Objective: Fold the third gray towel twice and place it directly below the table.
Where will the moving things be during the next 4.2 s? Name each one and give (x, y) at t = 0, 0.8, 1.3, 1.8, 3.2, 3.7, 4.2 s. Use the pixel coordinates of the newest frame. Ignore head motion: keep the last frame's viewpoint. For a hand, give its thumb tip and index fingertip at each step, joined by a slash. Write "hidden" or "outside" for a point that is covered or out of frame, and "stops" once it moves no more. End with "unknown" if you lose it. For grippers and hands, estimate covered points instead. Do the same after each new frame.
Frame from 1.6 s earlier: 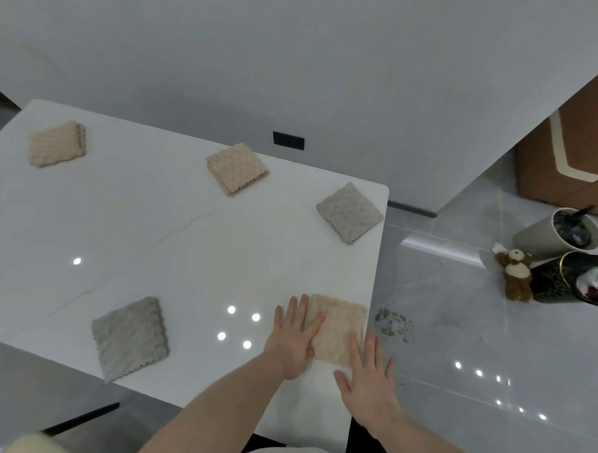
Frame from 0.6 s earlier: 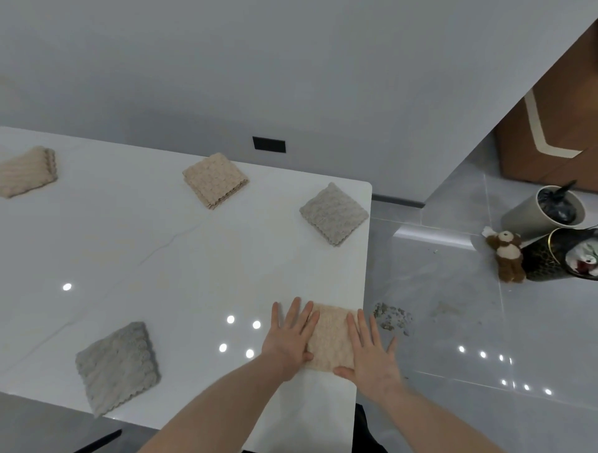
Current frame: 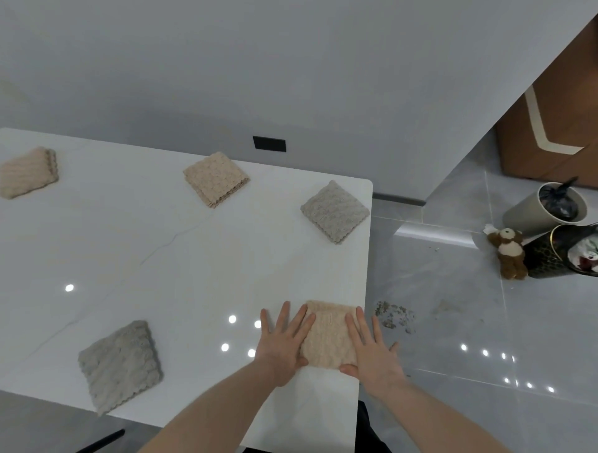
folded beige towel: (330, 335) (333, 335) (332, 333) (319, 328) stops
folded gray towel: (335, 212) (335, 212) (335, 212) (335, 212) (346, 203) (344, 205) (348, 200)
left hand: (309, 354)/(310, 312) (311, 371)/(314, 330) (306, 374)/(308, 326) (302, 291)/(297, 251) (329, 220)/(330, 206) (328, 222)/(322, 193) (325, 220)/(325, 188)
right hand: (337, 366)/(351, 316) (357, 371)/(358, 321) (359, 367)/(357, 319) (367, 285)/(370, 244) (367, 192)/(361, 182) (353, 228)/(355, 194) (354, 222)/(359, 193)

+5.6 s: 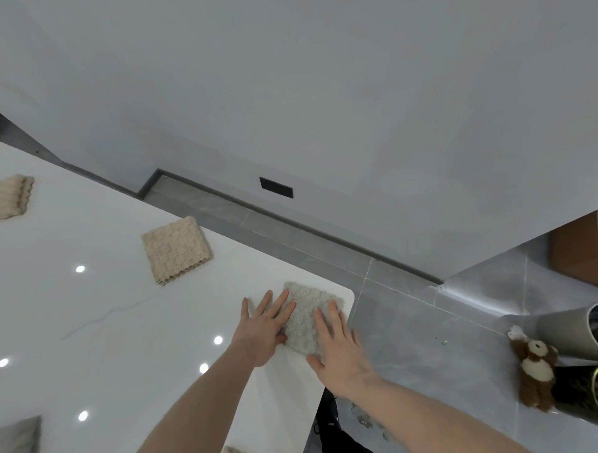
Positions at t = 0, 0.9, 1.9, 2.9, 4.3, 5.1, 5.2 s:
folded gray towel: (310, 319) (305, 318) (315, 307) stops
folded gray towel: (21, 437) (21, 437) (21, 437) (21, 437) outside outside outside
left hand: (286, 331)/(292, 297) (255, 384)/(272, 337) outside outside outside outside outside
right hand: (309, 354)/(319, 310) (306, 366)/(317, 320) outside/(226, 416) outside outside outside outside

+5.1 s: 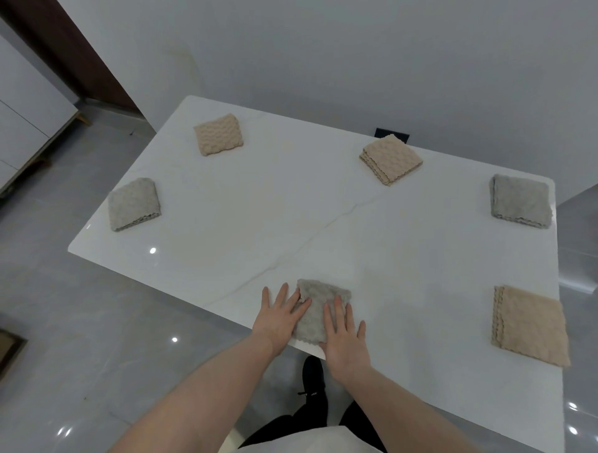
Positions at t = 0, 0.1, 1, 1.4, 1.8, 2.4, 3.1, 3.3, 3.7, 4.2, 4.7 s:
left hand: (282, 327)/(307, 293) (282, 326)/(307, 292) (282, 334)/(297, 300) (285, 361)/(295, 315) (288, 347)/(300, 307) (201, 315)/(214, 279) (117, 257)/(127, 226) (100, 246)/(114, 215) (90, 209)/(109, 187) (100, 198)/(130, 188) (92, 208)/(131, 192)
right hand: (321, 340)/(333, 302) (319, 340)/(333, 306) (313, 348)/(325, 310) (327, 346)/(334, 313) (332, 345)/(336, 307) (284, 303)/(294, 270) (207, 274)/(222, 245) (193, 267)/(208, 237) (164, 236)/(184, 213) (136, 234)/(164, 217) (126, 230)/(151, 209)

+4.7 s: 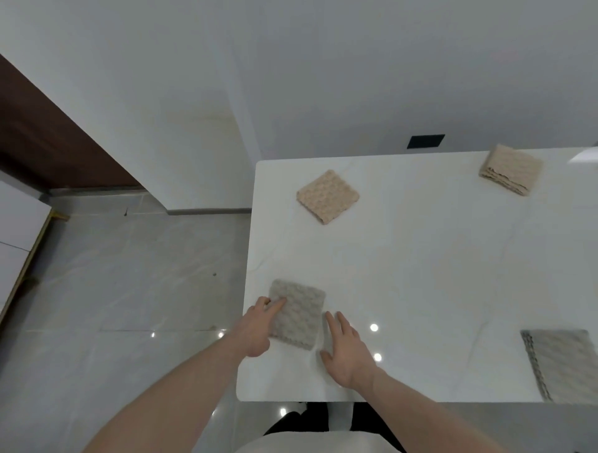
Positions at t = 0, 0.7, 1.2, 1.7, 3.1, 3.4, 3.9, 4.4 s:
folded gray towel: (296, 314) (294, 313) (290, 304) (290, 306) (288, 306) (294, 301) stops
left hand: (256, 338)/(283, 298) (276, 336)/(280, 297) (279, 330)/(275, 290) (268, 323)/(262, 295) (278, 322)/(274, 298) (279, 329)/(273, 297) (275, 344)/(279, 308) (244, 303)/(254, 274)
right hand: (324, 350)/(330, 311) (314, 339)/(309, 300) (311, 326)/(304, 289) (311, 325)/(309, 295) (331, 354)/(320, 314) (347, 362)/(339, 320) (343, 354)/(336, 311) (308, 315)/(312, 275)

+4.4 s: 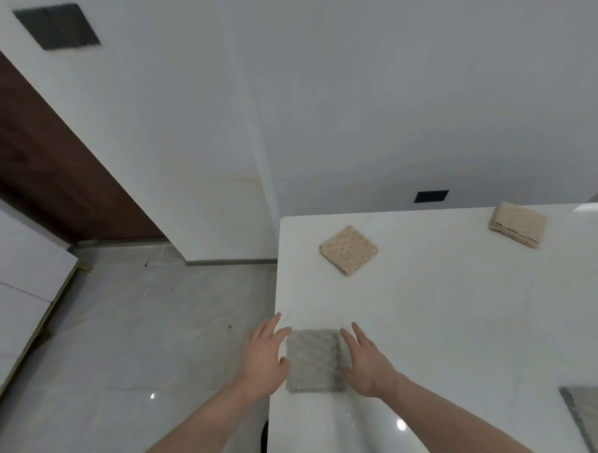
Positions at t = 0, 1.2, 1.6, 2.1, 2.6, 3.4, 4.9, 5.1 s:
left hand: (281, 357)/(288, 326) (305, 261)/(318, 242) (321, 252)/(340, 238) (328, 254)/(344, 241) (331, 256)/(338, 240) (338, 263)/(337, 238) (337, 257)/(340, 241) (335, 244)/(330, 234)
right hand: (343, 368)/(344, 327) (343, 283)/(357, 261) (348, 268)/(363, 246) (349, 267)/(360, 250) (367, 263)/(359, 237) (366, 260)/(359, 235) (363, 250)/(371, 238) (361, 253)/(367, 245)

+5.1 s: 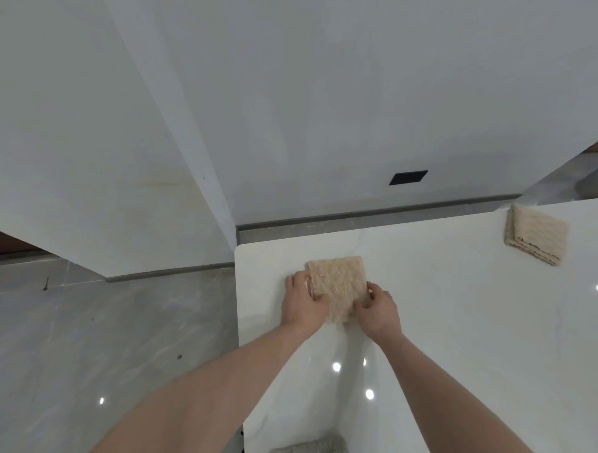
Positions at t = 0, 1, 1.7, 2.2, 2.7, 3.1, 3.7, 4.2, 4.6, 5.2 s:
left hand: (323, 295)/(312, 276) (333, 313)/(329, 276) (317, 329)/(326, 291) outside outside outside/(487, 434) outside/(597, 376) outside outside/(585, 285) (528, 247)/(532, 223)
right hand: (360, 304)/(364, 286) (351, 312)/(350, 281) (364, 335)/(359, 292) outside outside outside outside outside outside (588, 270)/(578, 238)

